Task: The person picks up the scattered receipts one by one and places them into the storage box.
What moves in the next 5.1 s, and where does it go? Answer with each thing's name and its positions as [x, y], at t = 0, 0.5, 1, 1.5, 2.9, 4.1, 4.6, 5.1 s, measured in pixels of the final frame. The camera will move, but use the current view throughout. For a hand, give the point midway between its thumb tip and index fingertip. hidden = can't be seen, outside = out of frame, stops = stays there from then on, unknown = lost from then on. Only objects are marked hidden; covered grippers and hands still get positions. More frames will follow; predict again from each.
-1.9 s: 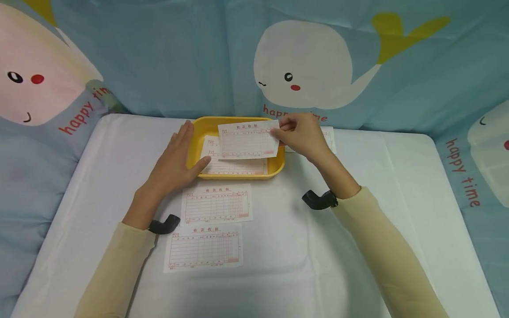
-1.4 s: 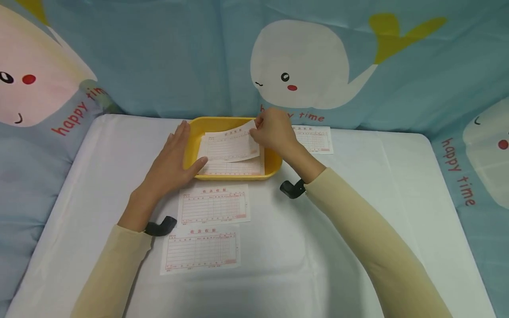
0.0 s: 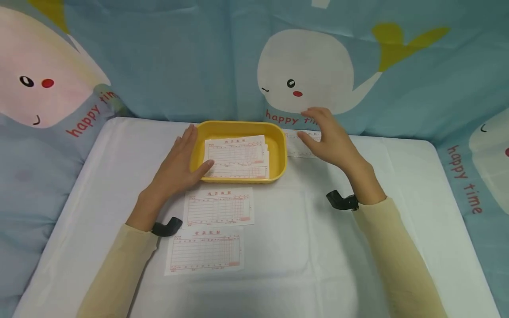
white receipt with red print: [304, 145] [304, 145] [308, 144] [310, 145] [321, 135] [266, 132] [253, 133] [245, 136]
right hand: [296, 124] [320, 136] [323, 135] [324, 138] [343, 137] [287, 134] [270, 127] [259, 124]

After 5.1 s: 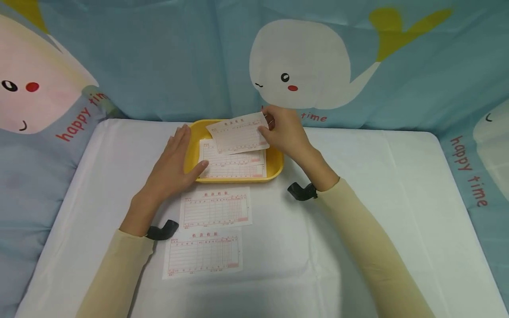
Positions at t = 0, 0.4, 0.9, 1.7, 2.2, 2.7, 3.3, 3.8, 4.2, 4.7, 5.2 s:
white receipt with red print: [239, 134] [234, 142] [226, 164] stops
right hand: [254, 122] [246, 126] [243, 122] [235, 164] [231, 201] [222, 232] [223, 237] [224, 240] [222, 240] [221, 244] [221, 245]

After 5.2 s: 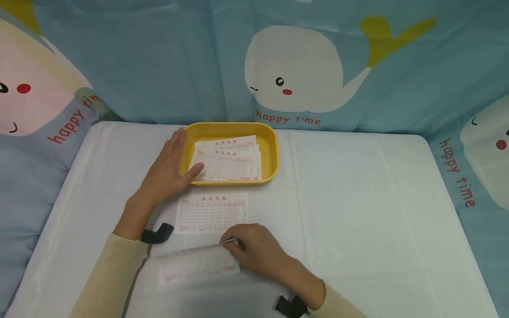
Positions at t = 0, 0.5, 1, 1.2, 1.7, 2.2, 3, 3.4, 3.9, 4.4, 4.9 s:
white receipt with red print: [198, 262] [205, 254] [219, 249] [219, 244] [225, 210] [229, 171] [229, 148] [224, 147] [222, 163] stops
right hand: [217, 248] [226, 241] [240, 234] [243, 229] [254, 202] [258, 167] [249, 138] [240, 132] [242, 126] [241, 130] [246, 144]

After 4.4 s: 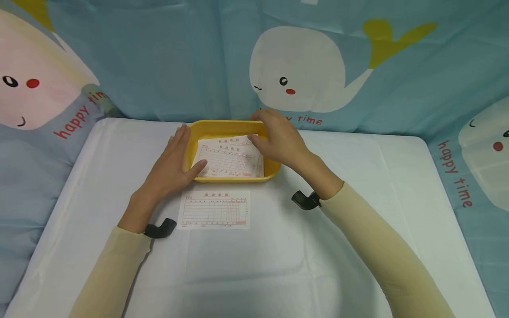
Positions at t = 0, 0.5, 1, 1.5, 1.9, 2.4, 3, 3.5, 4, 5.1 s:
white receipt with red print: [214, 209] [214, 209] [214, 209] [214, 209] [214, 209] [214, 209] [214, 209] [212, 214] [215, 219] [253, 163]
right hand: [245, 128] [250, 141] [256, 159] [256, 184] [250, 198] [239, 203] [237, 207] [234, 211] [242, 215] [285, 164]

